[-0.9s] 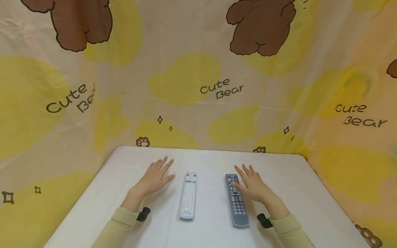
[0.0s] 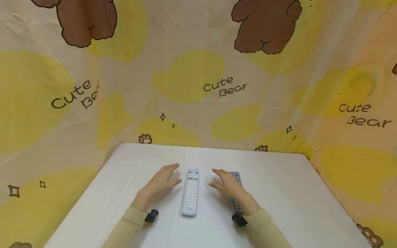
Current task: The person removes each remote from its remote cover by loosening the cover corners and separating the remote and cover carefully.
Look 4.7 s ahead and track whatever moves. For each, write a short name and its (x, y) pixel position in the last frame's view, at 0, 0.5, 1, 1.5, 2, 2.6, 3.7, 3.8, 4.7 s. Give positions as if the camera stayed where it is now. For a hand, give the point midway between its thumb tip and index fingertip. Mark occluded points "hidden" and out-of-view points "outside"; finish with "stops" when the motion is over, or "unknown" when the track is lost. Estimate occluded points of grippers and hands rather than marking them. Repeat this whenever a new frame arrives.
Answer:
white remote control: (191, 192) (191, 192) (191, 191) (192, 191) (192, 191) (192, 190) (193, 180) (193, 179) (193, 172)
translucent silicone remote cover: (191, 194) (191, 194) (191, 193) (192, 193) (192, 193) (192, 191) (193, 180) (193, 179) (193, 173)
left hand: (177, 172) (182, 178) (185, 183) (185, 184) (185, 184) (185, 183) (185, 175) (185, 175) (185, 171)
right hand: (209, 177) (199, 180) (195, 184) (195, 185) (195, 186) (195, 184) (195, 176) (195, 175) (195, 172)

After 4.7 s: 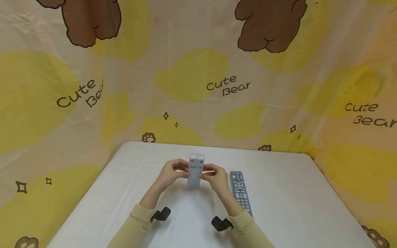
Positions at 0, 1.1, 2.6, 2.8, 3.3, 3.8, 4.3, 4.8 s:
white remote control: (195, 172) (195, 175) (194, 186) (194, 188) (193, 189) stops
translucent silicone remote cover: (195, 172) (195, 175) (194, 187) (194, 189) (193, 190) stops
left hand: (187, 170) (187, 174) (186, 180) (186, 182) (186, 183) (185, 184) (185, 182) (185, 170)
right hand: (198, 171) (199, 173) (197, 180) (196, 181) (196, 183) stops

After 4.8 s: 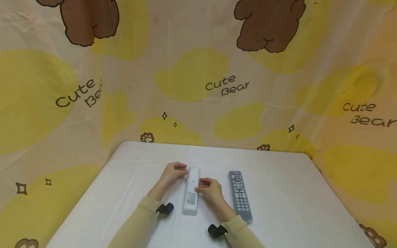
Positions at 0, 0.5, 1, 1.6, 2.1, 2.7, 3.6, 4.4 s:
left hand: (185, 170) (188, 167) (189, 168) (188, 164) stops
right hand: (195, 185) (195, 186) (195, 185) (195, 179) (198, 170) (197, 163) stops

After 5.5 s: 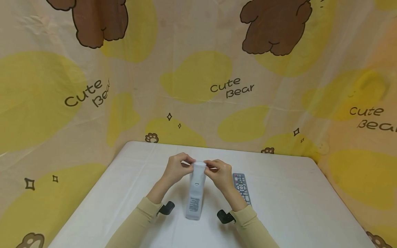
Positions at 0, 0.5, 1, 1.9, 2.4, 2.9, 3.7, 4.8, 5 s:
white remote control: (197, 190) (198, 192) (199, 193) (200, 192) (200, 186) (199, 182) stops
translucent silicone remote cover: (196, 192) (197, 194) (199, 195) (200, 194) (199, 189) (199, 185) stops

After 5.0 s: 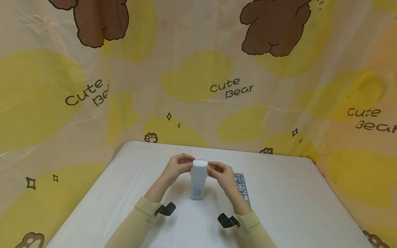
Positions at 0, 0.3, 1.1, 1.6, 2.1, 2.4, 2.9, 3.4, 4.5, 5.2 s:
left hand: (191, 162) (190, 165) (190, 170) (189, 173) (190, 175) (190, 175) (190, 177) (189, 180) (189, 183) (189, 184)
right hand: (205, 166) (205, 167) (205, 172) (205, 175) (205, 177) (205, 178) (205, 179) (204, 183) (203, 186) (204, 187)

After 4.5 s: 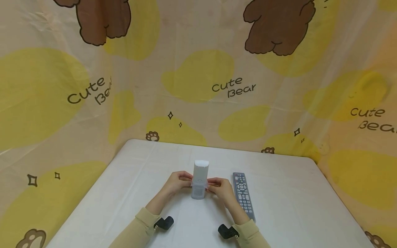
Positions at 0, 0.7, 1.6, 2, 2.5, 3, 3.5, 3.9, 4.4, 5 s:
right hand: (205, 185) (205, 186) (204, 187) (205, 188) (205, 189) (206, 189) (206, 188) (206, 180) (207, 170) (207, 163)

